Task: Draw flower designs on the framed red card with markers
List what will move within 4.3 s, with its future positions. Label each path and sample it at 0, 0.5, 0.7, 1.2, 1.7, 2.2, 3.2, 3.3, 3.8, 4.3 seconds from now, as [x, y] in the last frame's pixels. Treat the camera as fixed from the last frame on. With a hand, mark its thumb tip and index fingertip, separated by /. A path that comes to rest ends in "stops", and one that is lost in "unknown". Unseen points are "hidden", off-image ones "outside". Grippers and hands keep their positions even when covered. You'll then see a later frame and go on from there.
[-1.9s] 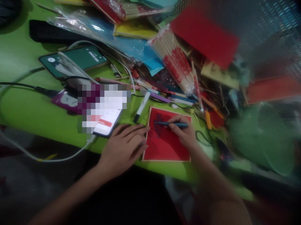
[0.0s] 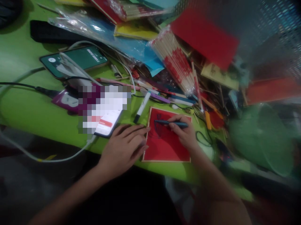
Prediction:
blue marker pen: [172, 123] [172, 123] [180, 121] [204, 124] [189, 135] [186, 136] [184, 137] [183, 138] [180, 142] [177, 143]
left hand: [146, 144]/[144, 144] [145, 143]/[144, 144] [145, 143]/[143, 145] [143, 148]/[141, 149] [139, 160]/[141, 159] [141, 158]/[142, 158] stops
right hand: [169, 123]/[169, 122] [170, 123]/[170, 121] [179, 120]/[178, 119] [206, 121]/[201, 118] [187, 133]/[187, 132] [184, 134]/[184, 134] [181, 135]/[181, 137] [180, 136]/[181, 137] [177, 141]/[177, 140] [174, 143]/[174, 142]

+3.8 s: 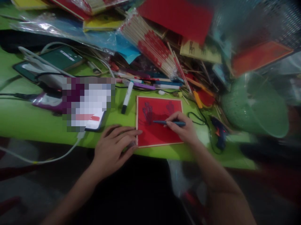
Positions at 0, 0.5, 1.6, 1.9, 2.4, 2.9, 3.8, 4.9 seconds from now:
blue marker pen: [169, 123] [167, 124] [175, 117] [174, 119] [169, 124] [169, 124] [175, 118] [167, 126]
right hand: [166, 122]/[167, 122] [163, 124]/[165, 125] [172, 115]/[173, 117] [170, 117]/[172, 120] [165, 123]/[166, 124] [166, 123]/[167, 124] [172, 116]/[173, 118] [164, 126]/[165, 126]

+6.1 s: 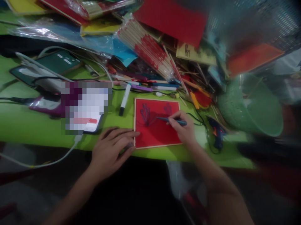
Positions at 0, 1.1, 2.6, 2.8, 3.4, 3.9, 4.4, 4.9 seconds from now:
blue marker pen: [172, 121] [166, 126] [170, 123] [168, 126] [166, 126] [172, 122] [172, 123] [167, 127]
right hand: [170, 119]/[170, 121] [163, 125]/[165, 126] [167, 122]/[169, 124] [165, 124]/[166, 125] [163, 126]/[164, 127] [170, 120]/[171, 122] [169, 121]/[170, 123] [164, 126]/[165, 127]

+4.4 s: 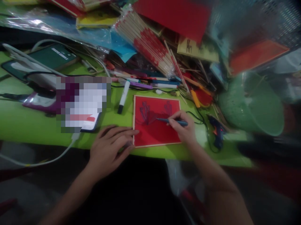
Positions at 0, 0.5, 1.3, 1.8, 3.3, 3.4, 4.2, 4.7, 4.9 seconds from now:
blue marker pen: [172, 121] [167, 125] [172, 120] [169, 124] [160, 123] [159, 124] [159, 125] [161, 125] [163, 126]
left hand: [131, 144]/[133, 144] [132, 143]/[133, 143] [133, 144]/[133, 143] [132, 143]/[133, 143] [140, 149]/[140, 149] stops
right hand: [169, 119]/[170, 122] [164, 125]/[165, 126] [170, 118]/[171, 120] [165, 123]/[167, 125] [155, 124]/[159, 122] [154, 124]/[157, 122] [154, 125]/[157, 125] [158, 124]/[160, 125] [159, 124]/[161, 126]

